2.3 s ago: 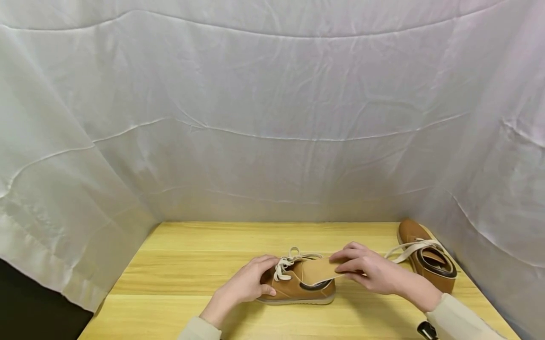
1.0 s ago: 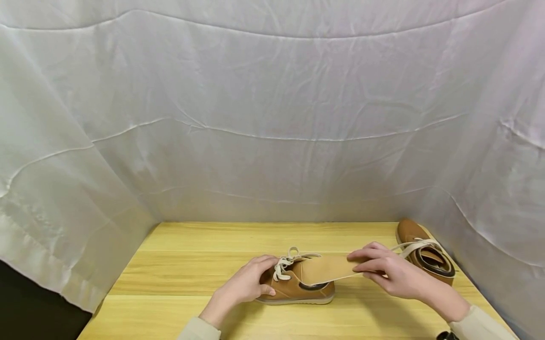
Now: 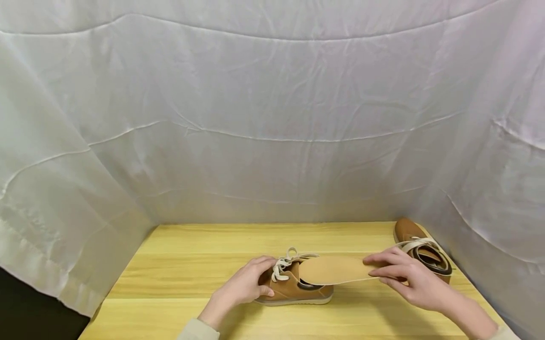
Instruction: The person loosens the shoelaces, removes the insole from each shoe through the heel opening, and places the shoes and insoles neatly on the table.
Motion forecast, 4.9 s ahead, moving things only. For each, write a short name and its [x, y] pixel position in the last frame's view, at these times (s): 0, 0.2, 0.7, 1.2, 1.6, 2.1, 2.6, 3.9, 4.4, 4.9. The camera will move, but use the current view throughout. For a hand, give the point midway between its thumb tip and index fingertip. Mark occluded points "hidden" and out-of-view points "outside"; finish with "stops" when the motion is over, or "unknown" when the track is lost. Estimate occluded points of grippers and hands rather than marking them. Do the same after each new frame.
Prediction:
brown leather shoe: [287, 286] [287, 286] [287, 287] [287, 287] [287, 287] [287, 286] [287, 287] [287, 285] [286, 289] [274, 291]
tan insole: [341, 270] [344, 269] [352, 252] [353, 241] [351, 245] [345, 247] [344, 253] stops
left hand: [278, 277] [278, 276] [278, 276] [278, 276] [278, 276] [278, 277] [278, 277] [302, 271] [297, 276] [271, 277]
right hand: [375, 276] [378, 279] [385, 270] [371, 257] [364, 256] [355, 262] [351, 263] [314, 262] [313, 273] [295, 287]

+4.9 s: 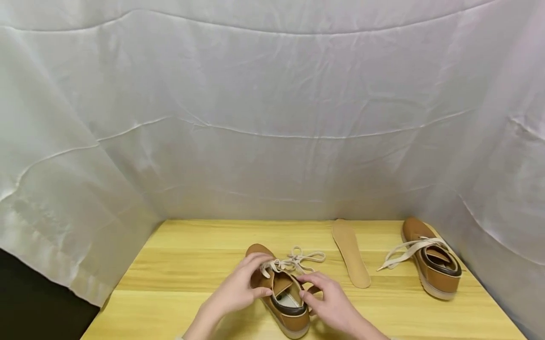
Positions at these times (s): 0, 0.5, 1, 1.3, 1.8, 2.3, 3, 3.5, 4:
brown leather shoe: [278, 288] [262, 287] [237, 276] [226, 266] [215, 252] [210, 249] stops
left hand: [275, 273] [255, 286] [229, 272] [216, 260] [206, 245] [200, 240] [207, 240] [214, 242] [215, 242]
right hand: [298, 284] [273, 287] [245, 274] [233, 263] [222, 249] [216, 245] [230, 250] [280, 239] [344, 223]

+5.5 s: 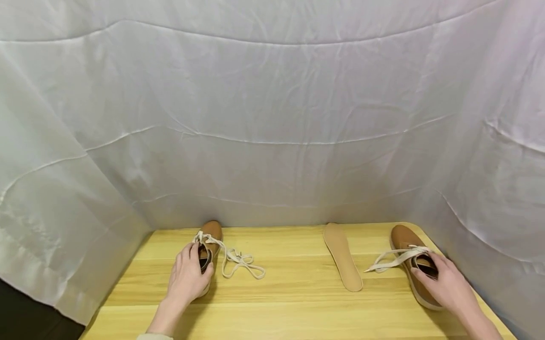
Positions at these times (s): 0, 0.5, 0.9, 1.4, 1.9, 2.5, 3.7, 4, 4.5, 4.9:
brown leather shoe: [420, 265] [420, 281] [424, 292] [428, 302] [432, 311] [423, 319] [348, 316] [326, 312] [297, 305] [288, 300]
cream shoelace: [399, 257] [401, 273] [405, 284] [420, 306] [430, 323] [431, 330] [356, 321] [335, 316] [306, 309] [293, 304]
left hand: [205, 252] [205, 252] [205, 251] [220, 248] [267, 243] [329, 267] [321, 312] [302, 309] [274, 306] [266, 299]
right hand: [423, 258] [428, 276] [436, 291] [453, 306] [463, 321] [456, 323] [369, 315] [349, 309] [319, 300] [307, 293]

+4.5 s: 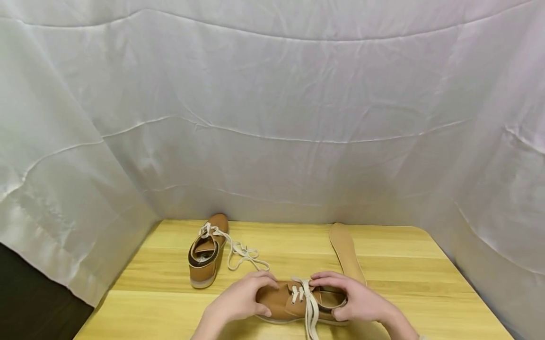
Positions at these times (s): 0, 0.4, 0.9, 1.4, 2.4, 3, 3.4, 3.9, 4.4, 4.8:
brown leather shoe: [302, 302] [293, 296] [293, 297] [293, 297] hidden [294, 297] stops
cream shoelace: [310, 307] [298, 301] [297, 301] [297, 300] [298, 295] [298, 292] [298, 291] [298, 289] stops
left hand: [279, 302] [270, 295] [273, 295] [273, 300] unknown
right hand: [324, 298] [312, 291] [299, 270] [296, 279] [300, 273] [301, 270] [302, 267] [307, 262] [311, 257] [314, 254]

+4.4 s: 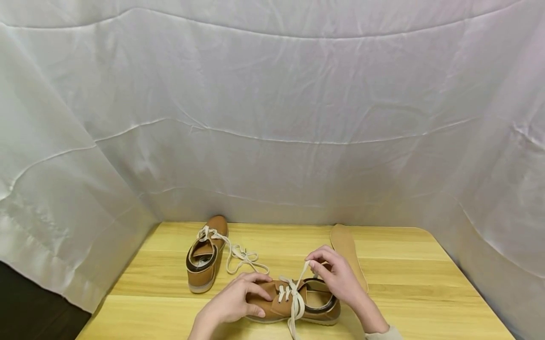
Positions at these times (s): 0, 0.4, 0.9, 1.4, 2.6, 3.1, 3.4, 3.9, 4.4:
right hand: [310, 262] [313, 259] [317, 255] [325, 250] [314, 263] [295, 279] [294, 285] [296, 285] [298, 283]

